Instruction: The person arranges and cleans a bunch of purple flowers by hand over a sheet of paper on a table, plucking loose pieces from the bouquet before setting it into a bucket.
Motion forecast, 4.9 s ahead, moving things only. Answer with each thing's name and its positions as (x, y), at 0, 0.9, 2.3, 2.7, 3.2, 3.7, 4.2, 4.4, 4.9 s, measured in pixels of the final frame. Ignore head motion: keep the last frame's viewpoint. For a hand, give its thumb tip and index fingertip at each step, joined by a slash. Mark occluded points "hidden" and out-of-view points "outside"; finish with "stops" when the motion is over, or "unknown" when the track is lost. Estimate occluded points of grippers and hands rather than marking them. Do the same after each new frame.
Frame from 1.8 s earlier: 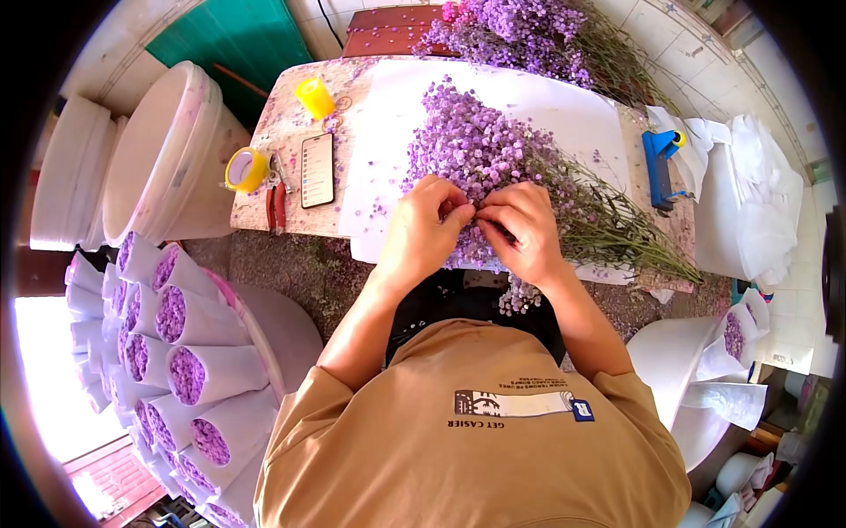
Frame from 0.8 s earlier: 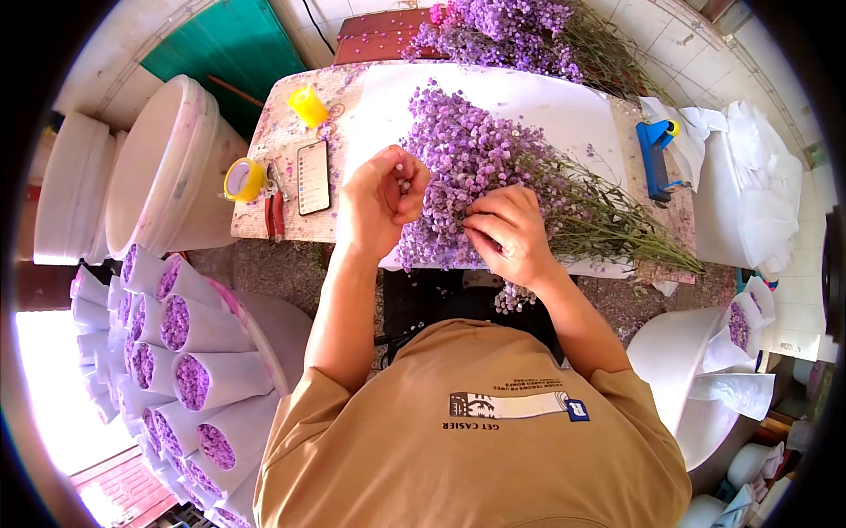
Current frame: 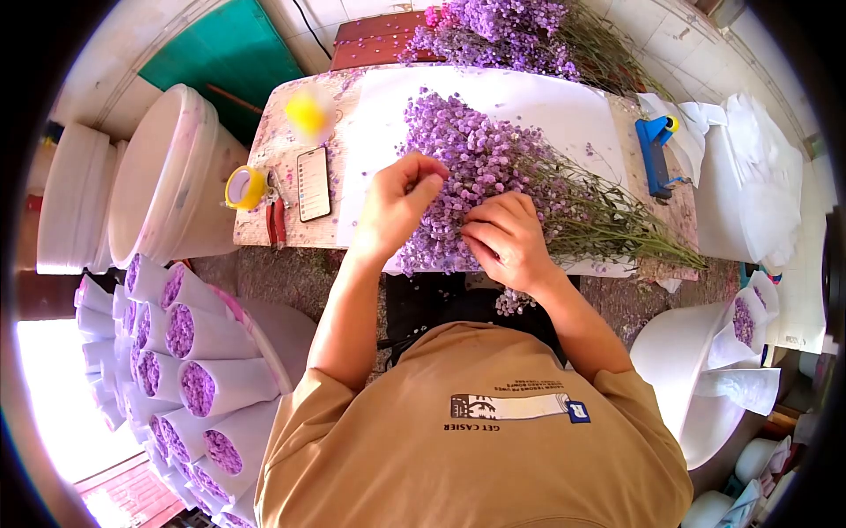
bunch of purple flowers: (506, 190) (510, 192) (452, 202) (479, 180) (492, 172) (466, 175) (464, 176) (478, 193) (480, 203)
left hand: (441, 177)/(445, 177) (524, 117)/(515, 119) (467, 239)/(466, 210) (445, 262)/(452, 247) (513, 250)/(514, 230) (457, 284)/(451, 258) (462, 223)/(474, 204) (480, 231)/(488, 217) (461, 248)/(469, 233)
right hand: (471, 239)/(472, 233) (472, 242)/(472, 236) (417, 144)/(442, 146) (504, 75)/(519, 51) (541, 180)/(529, 136) (528, 151)/(516, 114) (434, 119)/(432, 120) (464, 170)/(450, 142) (482, 190)/(476, 155)

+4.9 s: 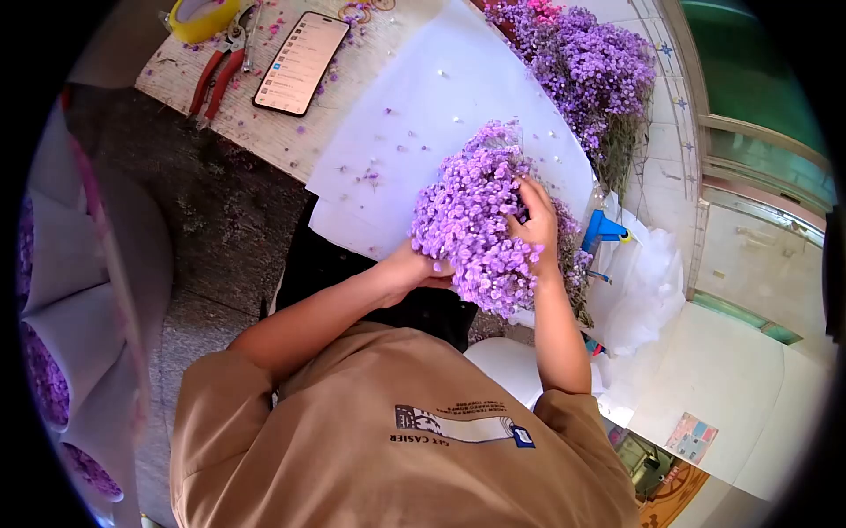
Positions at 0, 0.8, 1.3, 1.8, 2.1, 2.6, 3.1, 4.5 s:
bunch of purple flowers: (492, 224) (514, 256) (522, 262) (525, 260) (525, 260) (526, 261) (538, 263) (521, 238)
left hand: (457, 264)/(461, 244) (471, 227)/(472, 218) (468, 220)/(467, 220) (473, 227)/(466, 226) (477, 222)/(483, 210) (476, 206)/(469, 194) (441, 322)/(432, 324) (541, 282)/(560, 260)
right hand: (502, 215)/(517, 177) (488, 243)/(528, 209) (492, 241)/(531, 211) (493, 242)/(532, 213) (494, 243)/(532, 214) (492, 246)/(530, 216) (503, 245)/(556, 201) (577, 308)/(575, 309)

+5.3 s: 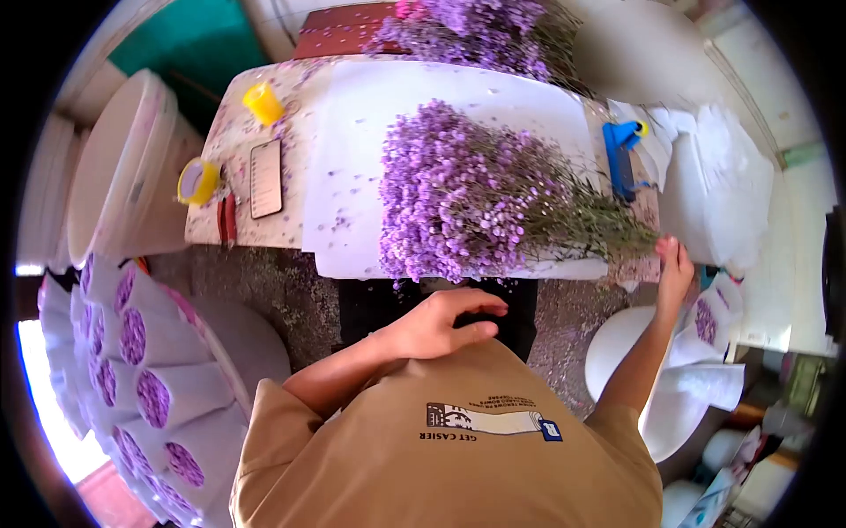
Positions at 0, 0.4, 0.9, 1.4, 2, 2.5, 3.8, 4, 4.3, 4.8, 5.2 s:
bunch of purple flowers: (492, 201) (452, 203) (434, 217) (439, 212) (442, 201) (455, 201) hidden hidden hidden hidden hidden
white wrapping paper sheet: (453, 161) (453, 161) (453, 161) (453, 161) (453, 161) (453, 161) (548, 76) (584, 76) (494, 149) (509, 202) (509, 202)
left hand: (492, 328)/(500, 301) (428, 266)/(444, 253) (443, 249)/(452, 226) (423, 240)/(434, 226) (360, 255)/(363, 243) (308, 249)/(304, 220) (547, 24)/(544, 25) (606, 107)/(615, 103) (477, 239)/(487, 223) (589, 309)/(598, 307) (589, 302)/(596, 296)
right hand: (673, 238)/(665, 235) (442, 111)/(460, 114) (441, 253)/(429, 170) (452, 210)/(429, 169) (442, 224)/(432, 170) (442, 218)/(440, 167) unknown

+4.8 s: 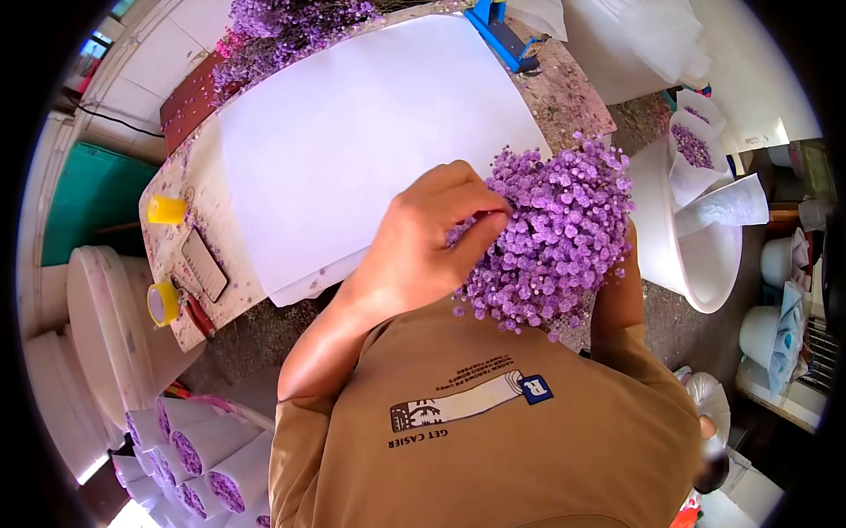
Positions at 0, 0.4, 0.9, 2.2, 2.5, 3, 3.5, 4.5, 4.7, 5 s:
left hand: (489, 217)/(499, 207) (495, 205)/(499, 194) (492, 211)/(495, 197) (470, 235)/(481, 229) (474, 234)/(483, 225) (474, 267)/(483, 250) (511, 293)/(512, 286) (498, 262)/(492, 262) (483, 241)/(487, 268) (487, 283)/(498, 270)

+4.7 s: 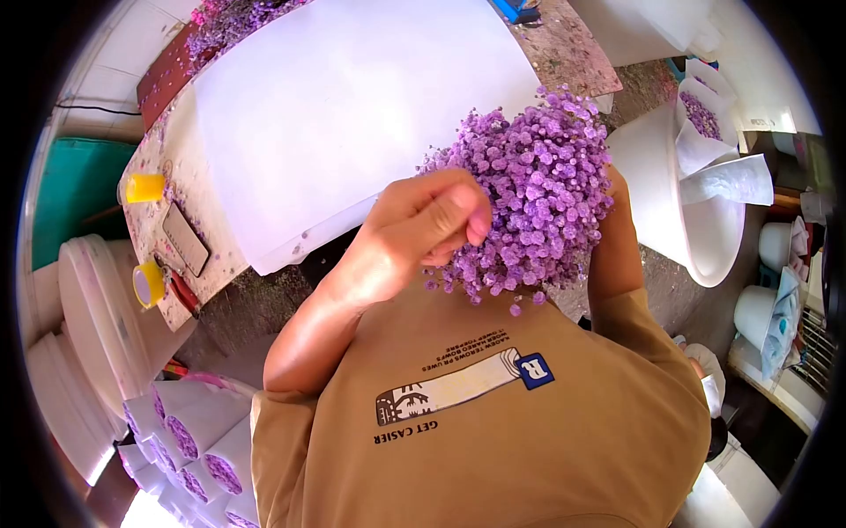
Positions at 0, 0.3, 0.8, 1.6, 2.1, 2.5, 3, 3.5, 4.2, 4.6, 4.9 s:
bunch of purple flowers: (522, 198) (518, 199) (518, 200) (506, 193) (506, 191) (507, 195) (510, 208) (505, 213) (501, 208) (547, 225) (506, 188)
left hand: (478, 196)/(483, 230) (483, 246)/(496, 231) (478, 259)/(487, 245) (496, 277)/(511, 260) (506, 264)/(519, 251) (525, 229)/(530, 216) (523, 187)/(515, 169) (533, 173)/(526, 161) (511, 174)/(511, 154) (455, 208)/(468, 188) (470, 232)/(476, 217)
right hand: (542, 194)/(520, 151) (543, 194)/(520, 153) (541, 196)/(519, 156) (543, 189)/(523, 150) (541, 195)/(520, 155) (540, 205)/(514, 154) (537, 213)/(508, 159) (536, 224)/(503, 162) (452, 186)/(429, 122) (509, 198)/(490, 125) (534, 207)/(517, 132)

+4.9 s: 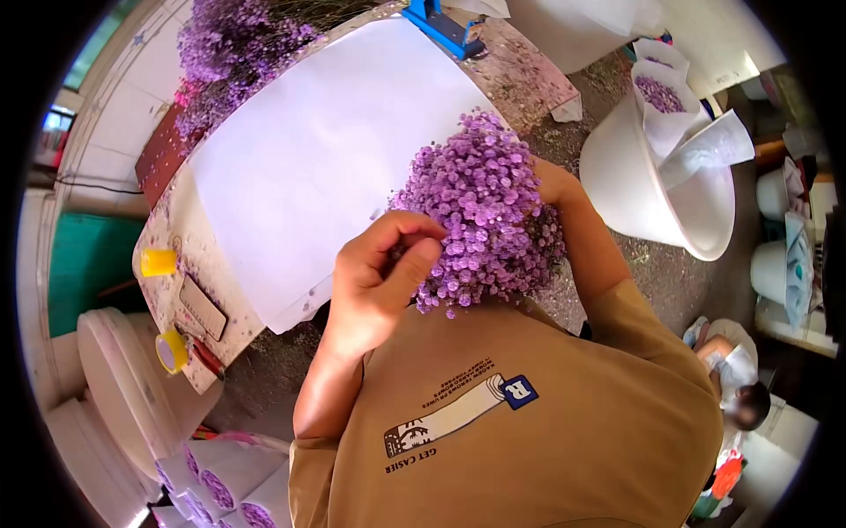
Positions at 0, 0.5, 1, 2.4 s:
bunch of purple flowers: (478, 218) (477, 209) (476, 216) outside
left hand: (433, 261)/(437, 248) (476, 226)/(471, 215) (441, 251)/(437, 246) (381, 259)/(379, 239)
right hand: (507, 229)/(478, 165) (499, 228)/(463, 178) (509, 223)/(478, 162) (507, 49)/outside

